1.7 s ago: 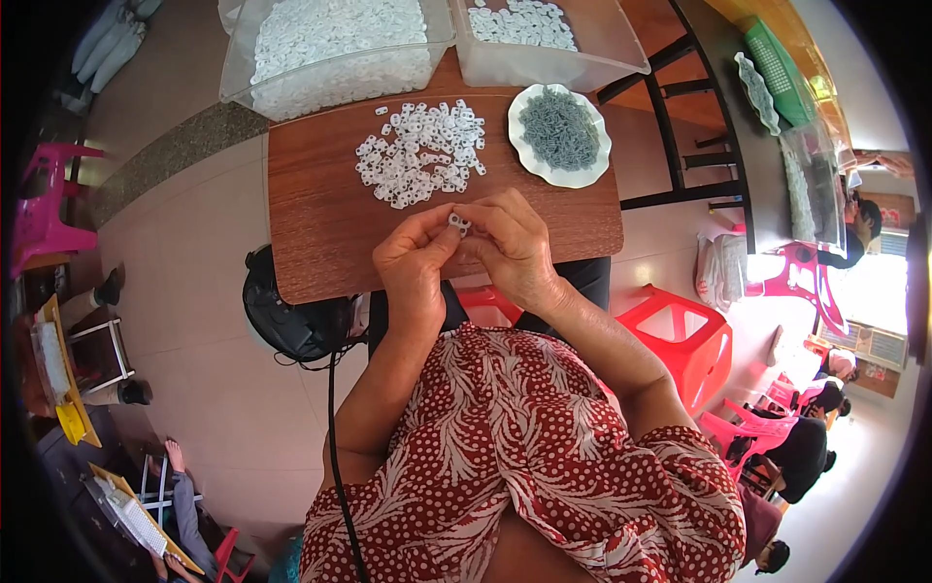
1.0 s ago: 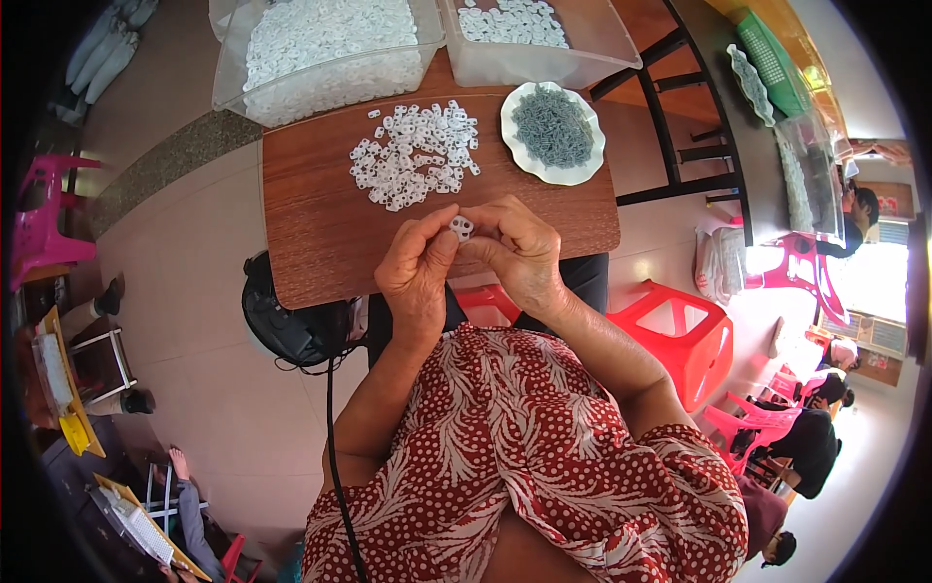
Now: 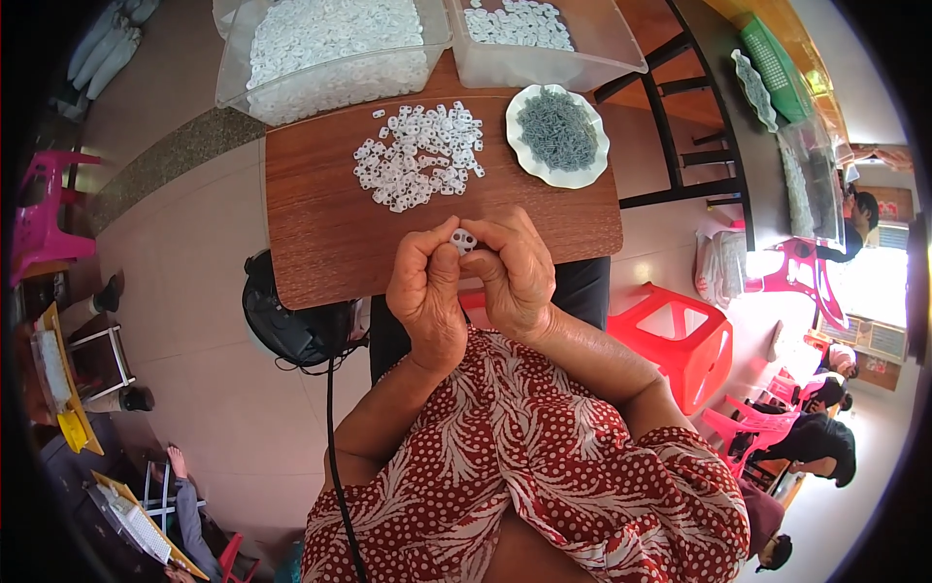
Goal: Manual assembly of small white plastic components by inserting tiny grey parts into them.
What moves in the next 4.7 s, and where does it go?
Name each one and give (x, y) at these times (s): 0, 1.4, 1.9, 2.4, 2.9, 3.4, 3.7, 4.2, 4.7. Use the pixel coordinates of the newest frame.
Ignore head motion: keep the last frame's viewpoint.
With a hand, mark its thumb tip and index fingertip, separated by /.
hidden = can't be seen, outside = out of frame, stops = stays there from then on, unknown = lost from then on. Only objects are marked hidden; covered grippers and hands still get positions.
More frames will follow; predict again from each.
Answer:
small white plastic insert: hidden hidden hidden hidden (450, 217) (447, 223) (453, 228) (457, 238) (459, 240)
left hand: (448, 248)/(454, 225) (454, 196)/(458, 187) (435, 185)/(438, 182) (438, 208)/(439, 206) (446, 213)/(446, 214) (442, 219)/(443, 221) (449, 228)/(451, 221) (454, 236)/(456, 229) (458, 240)/(461, 236)
right hand: (462, 253)/(472, 224) (553, 9)/outside (563, 108)/(563, 97) (558, 180)/(554, 169) (549, 187)/(551, 178) (554, 192)/(554, 191) (492, 228)/(489, 221) (477, 233)/(476, 222) (476, 239)/(474, 233)

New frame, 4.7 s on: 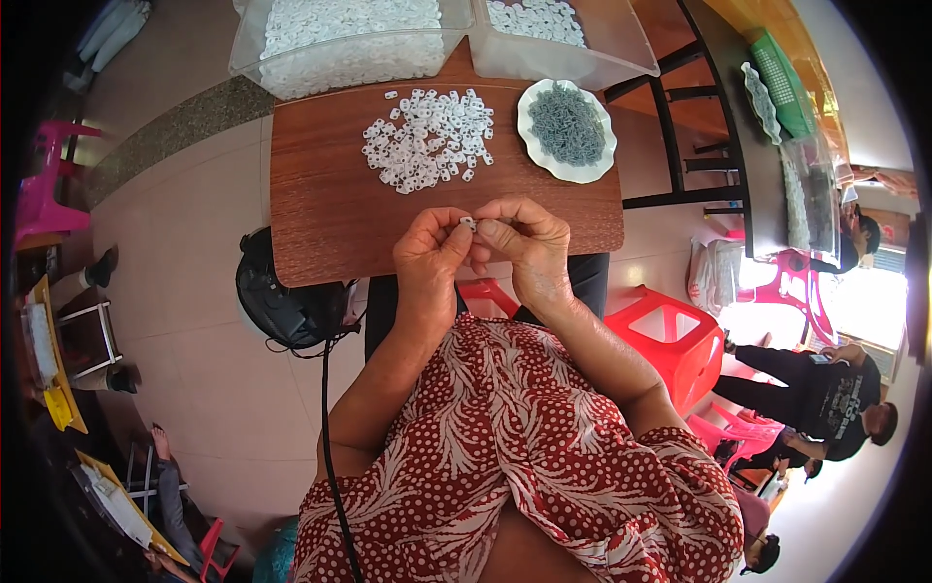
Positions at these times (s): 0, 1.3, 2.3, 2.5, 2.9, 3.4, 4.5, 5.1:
small white plastic insert: (467, 223) (460, 225) (451, 225) (442, 221) (406, 205) (401, 197) (456, 214) (455, 216)
tiny grey spring: (475, 224) hidden (460, 224) (450, 219) (414, 201) (407, 194) (462, 210) hidden
small white plastic shell: hidden hidden hidden hidden hidden (426, 151) (470, 198) (465, 202)
left hand: (467, 222)/(470, 218) (461, 229)/(462, 229) (455, 228)/(456, 227) (443, 222)/(444, 223) (406, 205)/(407, 203) (396, 198)/(398, 193) (457, 214)/(457, 207) (456, 215)/(457, 208)
right hand: (485, 223)/(483, 217) (479, 225)/(475, 225) (466, 226)/(468, 223) (456, 221)/(459, 219) (427, 144)/(437, 141) (427, 158)/(435, 154) (479, 196)/(472, 184) (473, 203)/(466, 191)

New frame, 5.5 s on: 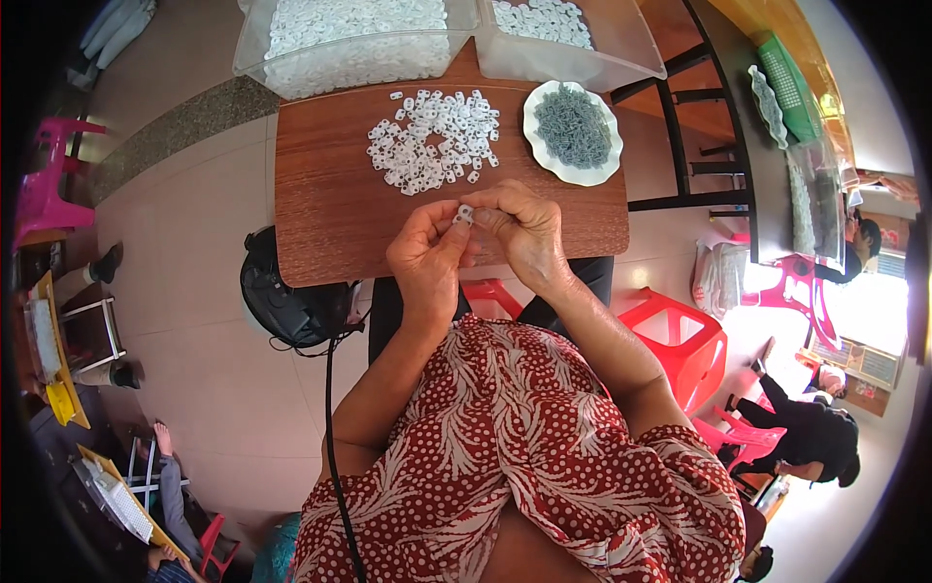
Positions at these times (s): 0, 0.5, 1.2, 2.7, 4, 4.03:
left hand: (464, 217)/(461, 207) (464, 215)/(460, 194) (462, 220)/(463, 202) (455, 227)/(458, 210) (397, 192)/(393, 177) (401, 192)/(398, 178)
right hand: (481, 215)/(469, 199) (481, 219)/(474, 198) (479, 230)/(479, 201) (468, 234)/(478, 204) (590, 36)/(599, 23) (585, 45)/(593, 32)

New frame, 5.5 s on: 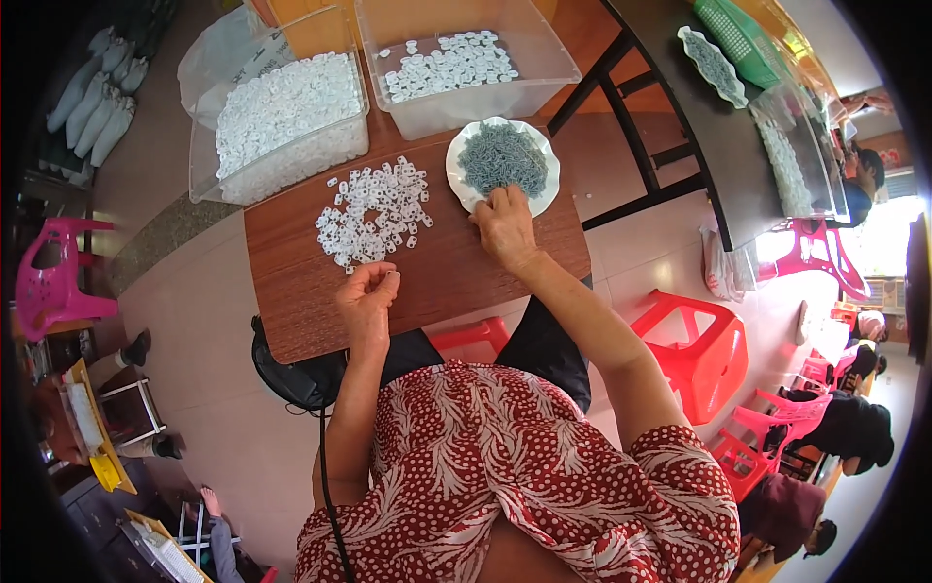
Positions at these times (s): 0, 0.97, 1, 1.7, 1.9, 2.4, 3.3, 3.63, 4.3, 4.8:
small white plastic insert: (393, 273) hidden hidden (374, 307) (387, 308) (394, 305) (401, 303) (397, 305) (400, 298) (370, 283)
tiny grey spring: hidden hidden hidden hidden hidden hidden (404, 306) (405, 303) (386, 287) (374, 278)
left hand: (393, 271)/(392, 267) (352, 240)/(356, 235) (344, 241)/(349, 235) (367, 308)/(373, 289) (388, 309)/(389, 297) (391, 306)/(392, 296) (400, 306)/(399, 304) (399, 307)/(399, 305) (403, 303)/(399, 301) (367, 282)/(371, 280)
right hand: (476, 217)/(485, 215) (499, 200)/(498, 199) (498, 201)/(495, 199) (422, 297)/(417, 285) (419, 303)/(413, 293) (416, 305)/(413, 296) (414, 303)/(410, 298) (418, 299)/(415, 296) (413, 296)/(408, 294) (389, 250)/(382, 233)

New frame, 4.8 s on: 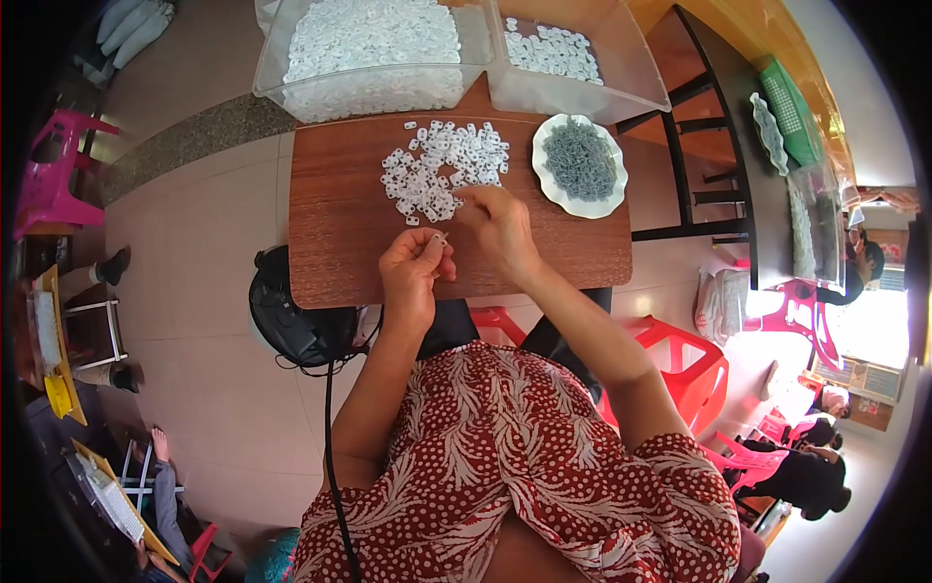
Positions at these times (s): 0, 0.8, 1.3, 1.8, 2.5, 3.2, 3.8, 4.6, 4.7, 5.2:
small white plastic insert: (440, 239) (411, 223) (402, 233) (426, 228) (486, 242) stops
tiny grey spring: (446, 235) (415, 217) (408, 228) (432, 223) (493, 240) hidden hidden hidden hidden hidden
small white plastic shell: hidden hidden hidden (455, 192) (505, 232) (500, 235) (501, 236) (494, 238) stops
left hand: (438, 237)/(441, 236) (407, 228)/(410, 228) (399, 230)/(401, 231) (424, 226)/(426, 222) (489, 244)/(491, 234) (483, 247)/(483, 238) stops
right hand: (466, 210)/(463, 191) (446, 175)/(437, 166) (427, 170)/(425, 163) (460, 197)/(457, 189) (514, 231)/(506, 218) (506, 237)/(500, 219) (508, 235)/(500, 220) (503, 243)/(495, 226) stops

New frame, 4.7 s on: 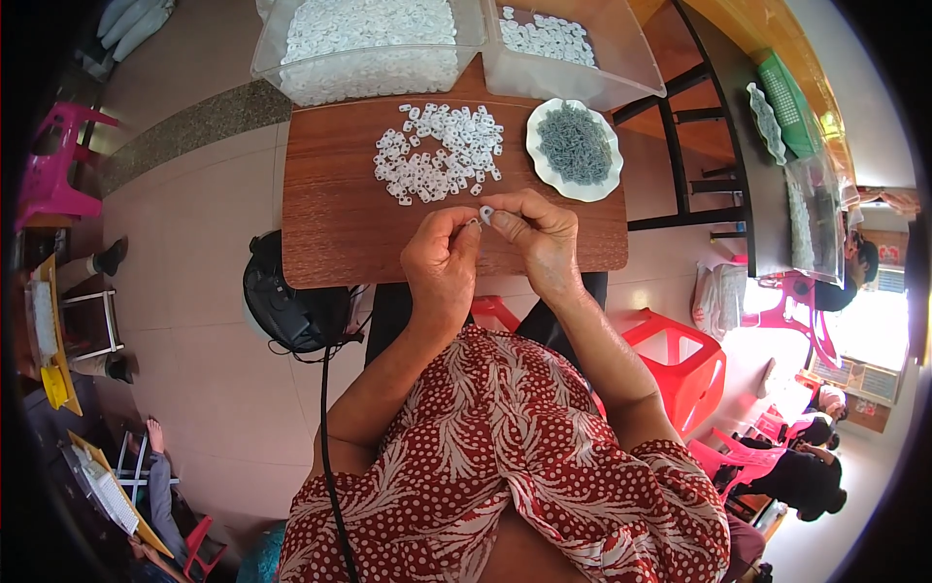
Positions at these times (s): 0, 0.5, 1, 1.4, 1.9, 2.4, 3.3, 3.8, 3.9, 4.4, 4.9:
left hand: (473, 229)/(473, 219) (476, 229)/(478, 220) (474, 228)/(475, 213) (477, 227)/(478, 216) (481, 220)/(482, 221) (478, 222)/(479, 220) (479, 222)/(479, 220) (481, 225)/(481, 217) (479, 226)/(478, 212) (479, 229)/(476, 198) (473, 227)/(474, 199)
right hand: (496, 219)/(487, 202) (495, 222)/(487, 203) (494, 218)/(488, 202) (491, 216)/(489, 200) (493, 218)/(494, 205) (498, 212)/(495, 199) (494, 216)/(489, 206) (496, 217)/(491, 205) (495, 217)/(491, 209) (494, 222)/(485, 211) (484, 240)/(485, 208)

